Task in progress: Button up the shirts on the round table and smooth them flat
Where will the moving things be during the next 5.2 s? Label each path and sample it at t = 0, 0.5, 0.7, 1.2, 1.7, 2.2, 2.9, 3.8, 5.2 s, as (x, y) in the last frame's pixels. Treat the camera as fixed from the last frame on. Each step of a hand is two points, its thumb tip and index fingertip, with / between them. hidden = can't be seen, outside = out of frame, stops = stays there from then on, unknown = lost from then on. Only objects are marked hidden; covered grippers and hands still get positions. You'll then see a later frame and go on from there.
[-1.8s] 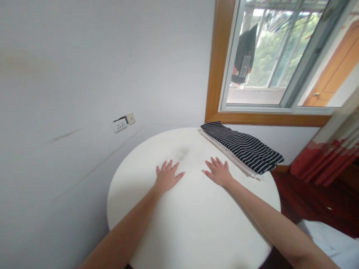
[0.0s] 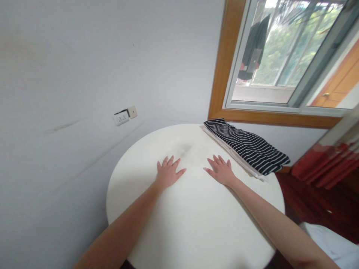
black shirt with white stripes: (248, 146) (248, 146) (248, 146) (248, 146) (243, 144) (247, 143) (216, 163) (220, 161) (196, 207)

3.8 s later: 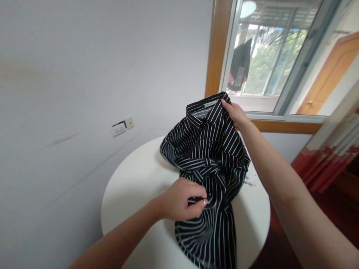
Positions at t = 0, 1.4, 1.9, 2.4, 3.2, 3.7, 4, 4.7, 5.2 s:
black shirt with white stripes: (209, 168) (190, 216) (191, 215) (189, 216) stops
left hand: (205, 202)/(201, 208) (176, 167)/(177, 166) (175, 169)/(179, 163) (175, 169)/(180, 164) (180, 169)/(184, 166) (181, 167)/(184, 165) (182, 166)/(183, 164) (183, 169)/(183, 169) (177, 166)/(180, 163)
right hand: (223, 101)/(218, 106) (201, 175)/(191, 169) unknown

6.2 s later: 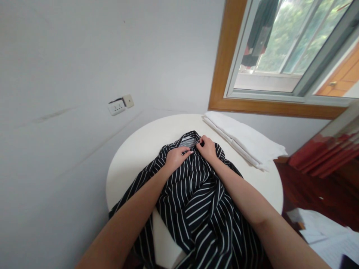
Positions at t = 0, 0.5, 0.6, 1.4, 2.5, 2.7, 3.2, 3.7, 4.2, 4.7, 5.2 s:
left hand: (191, 152)/(190, 150) (189, 154)/(188, 154) (192, 159)/(193, 158) (193, 158)/(193, 157) (183, 149)/(187, 147) (185, 153)/(190, 151) (186, 154)/(190, 152) (187, 153)/(188, 153) (189, 155)/(189, 156) (189, 157)/(190, 159) (167, 143)/(168, 142)
right hand: (199, 143)/(200, 143) (204, 142)/(204, 141) (205, 140)/(205, 140) (208, 138)/(208, 138) (190, 157)/(188, 156) (191, 154)/(188, 155) (194, 150)/(192, 153) (193, 152)/(191, 153) (191, 159)/(188, 153) (191, 158)/(191, 159) (206, 146)/(204, 144)

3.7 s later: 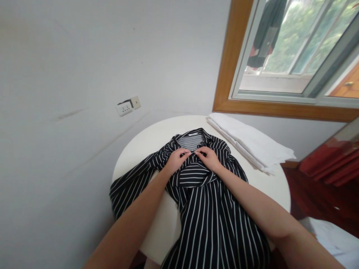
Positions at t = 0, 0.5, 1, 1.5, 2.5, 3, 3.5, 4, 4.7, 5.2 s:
left hand: (191, 153)/(192, 153) (192, 155)/(192, 157) (192, 158)/(193, 160) (171, 143)/(172, 143) (188, 156)/(191, 154) (189, 155)/(193, 153) (191, 155)/(194, 152) (190, 154)/(190, 152) (194, 156)/(193, 159) (178, 142)/(180, 147)
right hand: (196, 153)/(194, 153) (194, 159)/(191, 153) (194, 158)/(194, 159) (209, 147)/(207, 145) (196, 156)/(194, 150) (201, 149)/(199, 149) (203, 146)/(201, 148) (198, 155)/(194, 148) (193, 159)/(195, 158) (201, 149)/(204, 152)

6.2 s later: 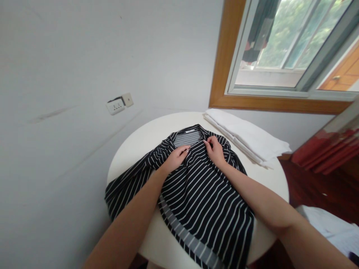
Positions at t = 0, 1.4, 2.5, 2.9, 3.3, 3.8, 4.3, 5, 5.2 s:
left hand: (189, 150)/(193, 148) (193, 154)/(193, 155) (172, 141)/(174, 140) (180, 144)/(185, 137) (189, 151)/(192, 152) (189, 152)/(190, 152) (192, 156)/(191, 157) (175, 139)/(177, 144) (163, 135)/(167, 141)
right hand: (206, 141)/(207, 144) (196, 154)/(194, 155) (201, 147)/(195, 144) (196, 151)/(191, 152) (198, 149)/(193, 147) (197, 151)/(192, 149) (196, 158)/(192, 156) (203, 148)/(201, 146) (202, 148)/(200, 149)

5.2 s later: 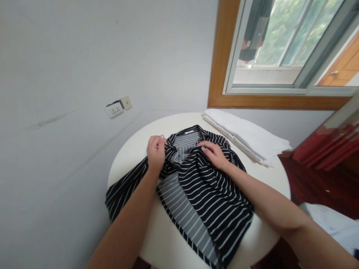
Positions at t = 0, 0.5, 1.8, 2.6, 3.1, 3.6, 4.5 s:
black shirt with white stripes: (195, 187) (197, 186) (195, 193) (195, 195) (201, 195) (152, 172) hidden
left hand: (163, 138)/(166, 144) (173, 148)/(167, 149) (178, 141)/(177, 147) (187, 145)/(184, 134) (207, 159)/(204, 148) (150, 140)/(147, 127) unknown
right hand: (202, 149)/(200, 150) (211, 143)/(209, 143) (208, 148)/(211, 144) (201, 147)/(196, 141) (196, 125)/(195, 118) (196, 142)/(194, 133) (196, 148)/(193, 142)

